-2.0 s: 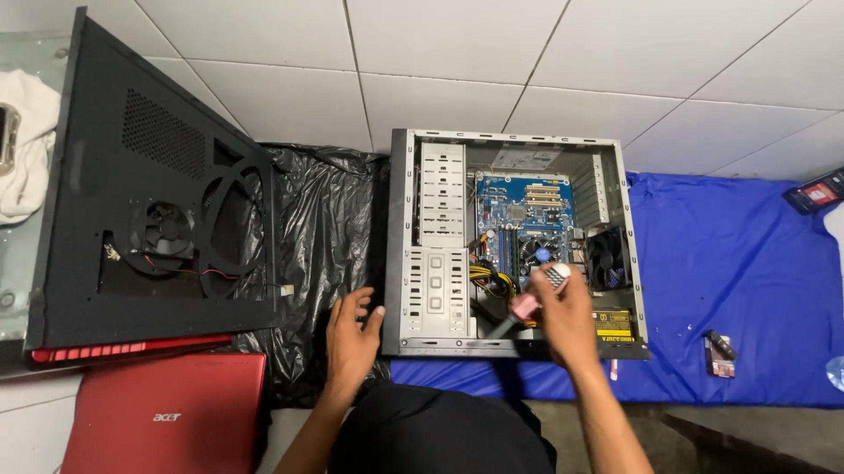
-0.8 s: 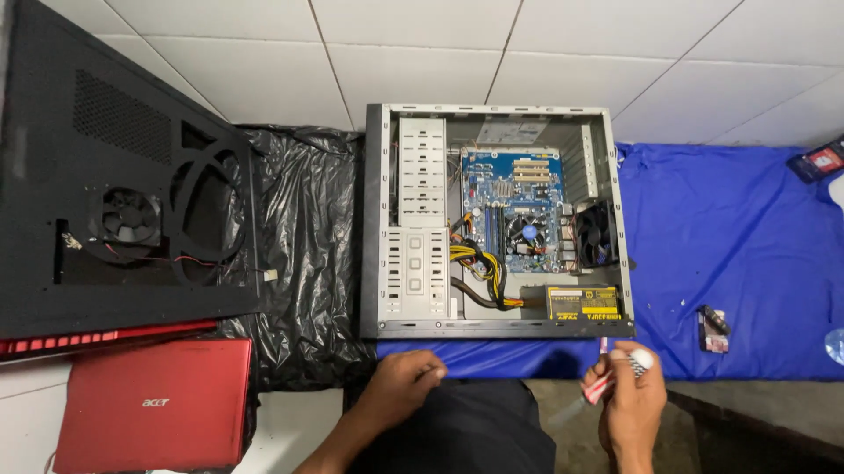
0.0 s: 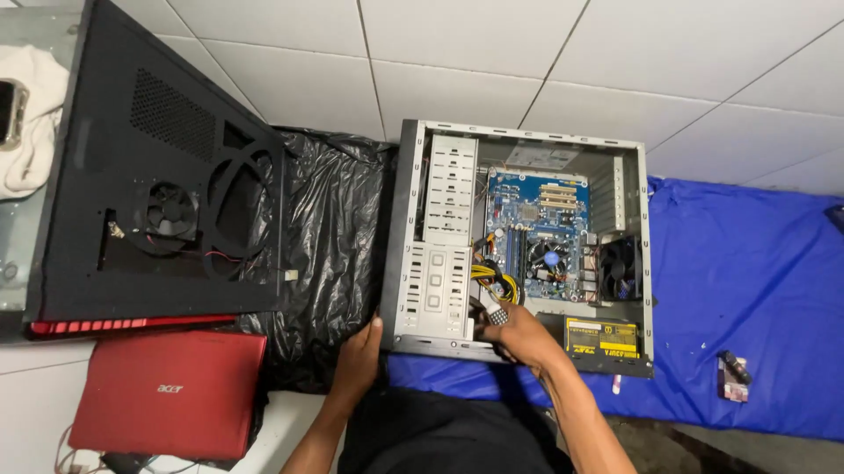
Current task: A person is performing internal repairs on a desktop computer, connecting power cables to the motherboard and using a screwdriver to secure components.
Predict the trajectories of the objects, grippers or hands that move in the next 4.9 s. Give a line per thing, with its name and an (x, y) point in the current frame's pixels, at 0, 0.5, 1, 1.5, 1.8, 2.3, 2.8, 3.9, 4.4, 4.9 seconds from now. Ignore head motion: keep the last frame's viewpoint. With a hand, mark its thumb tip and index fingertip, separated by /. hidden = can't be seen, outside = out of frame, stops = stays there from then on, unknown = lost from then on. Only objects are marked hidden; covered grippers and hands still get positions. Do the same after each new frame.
screwdriver with stars-and-stripes handle: (491, 307) (497, 306) (696, 335) (689, 366) (678, 354) (691, 357) (734, 384) (737, 321) (729, 305) (614, 299)
small metal screw: hidden hidden hidden hidden hidden hidden hidden (573, 304) (581, 304) (518, 297)
left hand: (377, 323)/(382, 317) (381, 327)/(381, 311) (374, 336)/(355, 306) (515, 341)/(506, 304) (561, 349)/(552, 313) (600, 351)/(592, 314) (694, 368)/(698, 358) (571, 306)/(574, 299) (580, 306)/(581, 301) (515, 300)/(517, 293)
right hand: (483, 334)/(490, 308) (491, 337)/(489, 325) (674, 334)/(676, 333) (677, 364)/(682, 360) (667, 352)/(675, 351) (680, 353)/(686, 357) (724, 354)/(709, 354) outside/(826, 292) (832, 317)/(825, 283) (646, 310)/(655, 273)

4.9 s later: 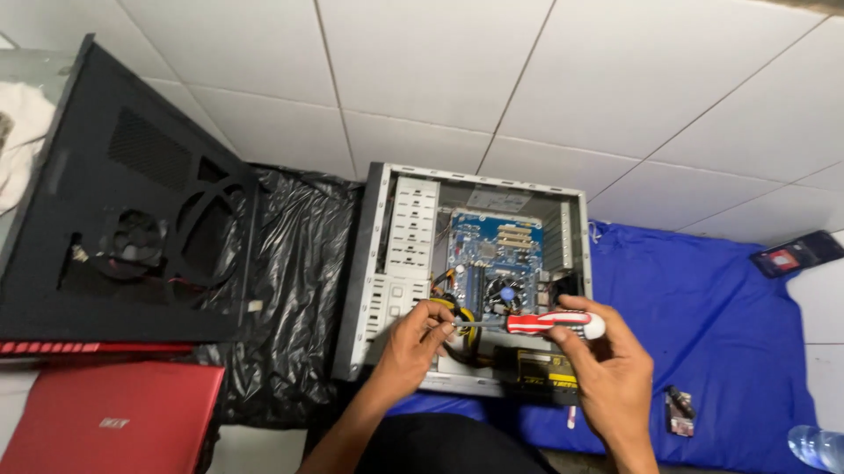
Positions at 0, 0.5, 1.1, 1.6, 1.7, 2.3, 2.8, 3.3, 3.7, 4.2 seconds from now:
screwdriver with stars-and-stripes handle: (527, 324) (435, 344) (426, 350) (411, 347) (406, 347) hidden hidden hidden (432, 341) (426, 340)
left hand: (448, 327)/(451, 320) (400, 352)/(404, 351) (395, 357)/(403, 347) (396, 373)/(408, 349) (403, 371)/(414, 340) (383, 368)/(407, 350) (385, 368)/(405, 355) (378, 366)/(392, 360) (385, 348)/(393, 338) (397, 346)/(399, 346)
right hand: (553, 334)/(562, 300) (428, 357)/(437, 331) (417, 364)/(425, 338) (402, 356)/(427, 344) (411, 352)/(426, 346) (408, 346)/(406, 342) (411, 345)/(408, 339) (395, 341)/(393, 332) (432, 331)/(444, 322) (430, 331)/(438, 321)

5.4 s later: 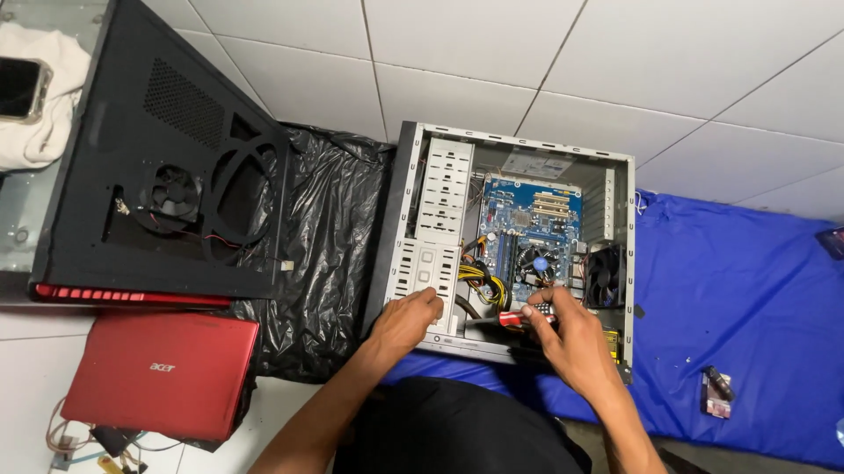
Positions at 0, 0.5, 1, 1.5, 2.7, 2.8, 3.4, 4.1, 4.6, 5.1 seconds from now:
screwdriver with stars-and-stripes handle: (510, 317) (508, 317) (510, 317) (508, 317) (499, 313) (500, 315) (513, 320) (487, 301) stops
left hand: (424, 314)/(428, 317) (422, 311)/(431, 320) (424, 312)/(436, 314) (427, 311)/(435, 313) (396, 289)/(405, 286) (395, 296)/(405, 292) (424, 307)/(425, 301) (359, 301)/(359, 297) (365, 305)/(365, 307) (367, 305)/(371, 307)
right hand: (528, 314)/(537, 304) (526, 314)/(533, 306) (526, 314)/(534, 308) (525, 315)/(532, 308) (515, 312)/(520, 303) (517, 315)/(523, 306) (532, 321)/(537, 311) (471, 322)/(480, 316) (463, 318)/(478, 309) (468, 314)/(481, 307)

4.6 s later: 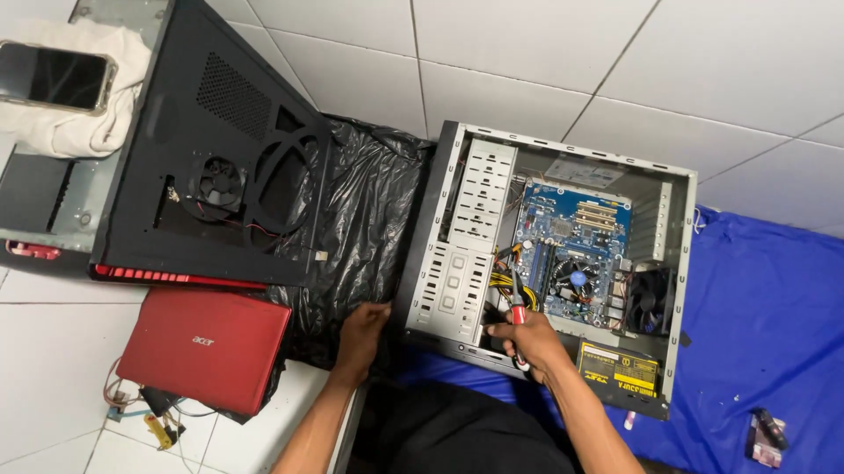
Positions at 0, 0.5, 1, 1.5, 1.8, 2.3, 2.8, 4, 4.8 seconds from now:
screwdriver with stars-and-stripes handle: (518, 315) (521, 315) (529, 337) (528, 349) (529, 354) (531, 356) (534, 362) (566, 332) (682, 393)
small metal screw: hidden hidden hidden (452, 320) (457, 323) (463, 327) (467, 341) hidden hidden
left hand: (391, 306)/(391, 307) (392, 307)/(396, 309) (388, 311)/(388, 296) (448, 328)/(449, 316) (451, 332)/(453, 319) (455, 336)/(454, 324) (453, 341)/(464, 339) (455, 341)/(460, 334) (494, 315)/(489, 318)
right hand: (489, 332)/(505, 324) (495, 329)/(509, 323) (533, 353)/(529, 323) (537, 365)/(533, 347) (543, 375)/(537, 353) (548, 383)/(543, 359) (555, 373)/(547, 358) (586, 337)/(585, 331) (702, 408)/(690, 394)

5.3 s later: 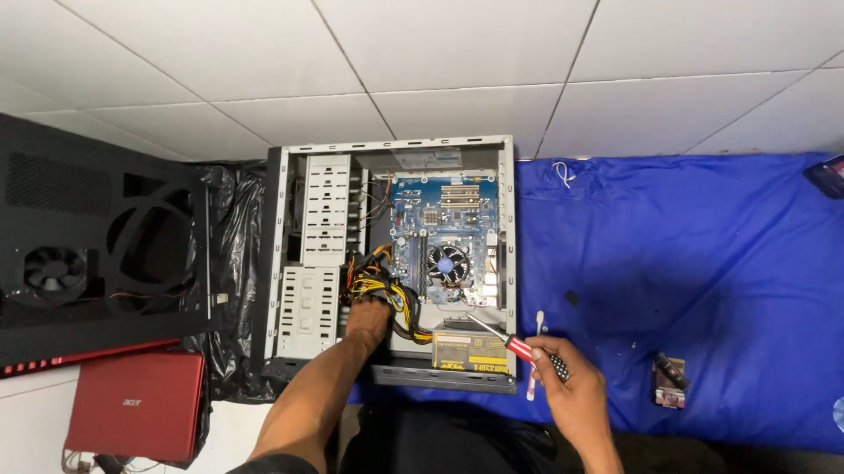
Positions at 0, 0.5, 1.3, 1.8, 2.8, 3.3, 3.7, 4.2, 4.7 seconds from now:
screwdriver with stars-and-stripes handle: (520, 348) (540, 353) (549, 356) (435, 353) (278, 390) (302, 387) (283, 373) (267, 368) (282, 361)
small metal screw: hidden hidden hidden hidden (251, 346) (298, 358) hidden hidden hidden
left hand: (371, 320)/(371, 321) (379, 317)/(379, 307) (377, 321)/(378, 326) (341, 323)/(345, 314) (246, 353)/(254, 341) (296, 356)/(296, 355) (312, 345)/(320, 348) (303, 349)/(312, 347) (319, 344)/(318, 337)
right hand: (534, 358)/(530, 344) (555, 363)/(550, 350) (563, 371)/(561, 356) (448, 372)/(449, 351) (290, 404)/(288, 384) (309, 404)/(312, 387) (290, 383)/(286, 371) (271, 372)/(273, 365) (293, 381)/(291, 346)

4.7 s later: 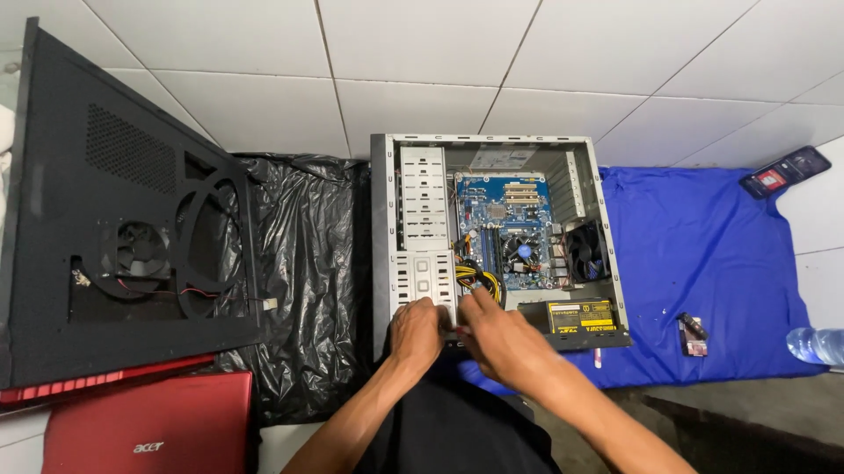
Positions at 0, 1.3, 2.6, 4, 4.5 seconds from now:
screwdriver with stars-and-stripes handle: (463, 330) hidden (449, 323) (457, 321) (452, 314)
left hand: (441, 325)/(439, 319) (425, 334)/(440, 330) (428, 340)/(452, 321) (429, 336)/(448, 309) (360, 338)/(358, 318)
right hand: (482, 347)/(470, 315) (458, 320)/(451, 311) (451, 327)/(454, 307) (454, 327)/(466, 316) (454, 336)/(461, 309)

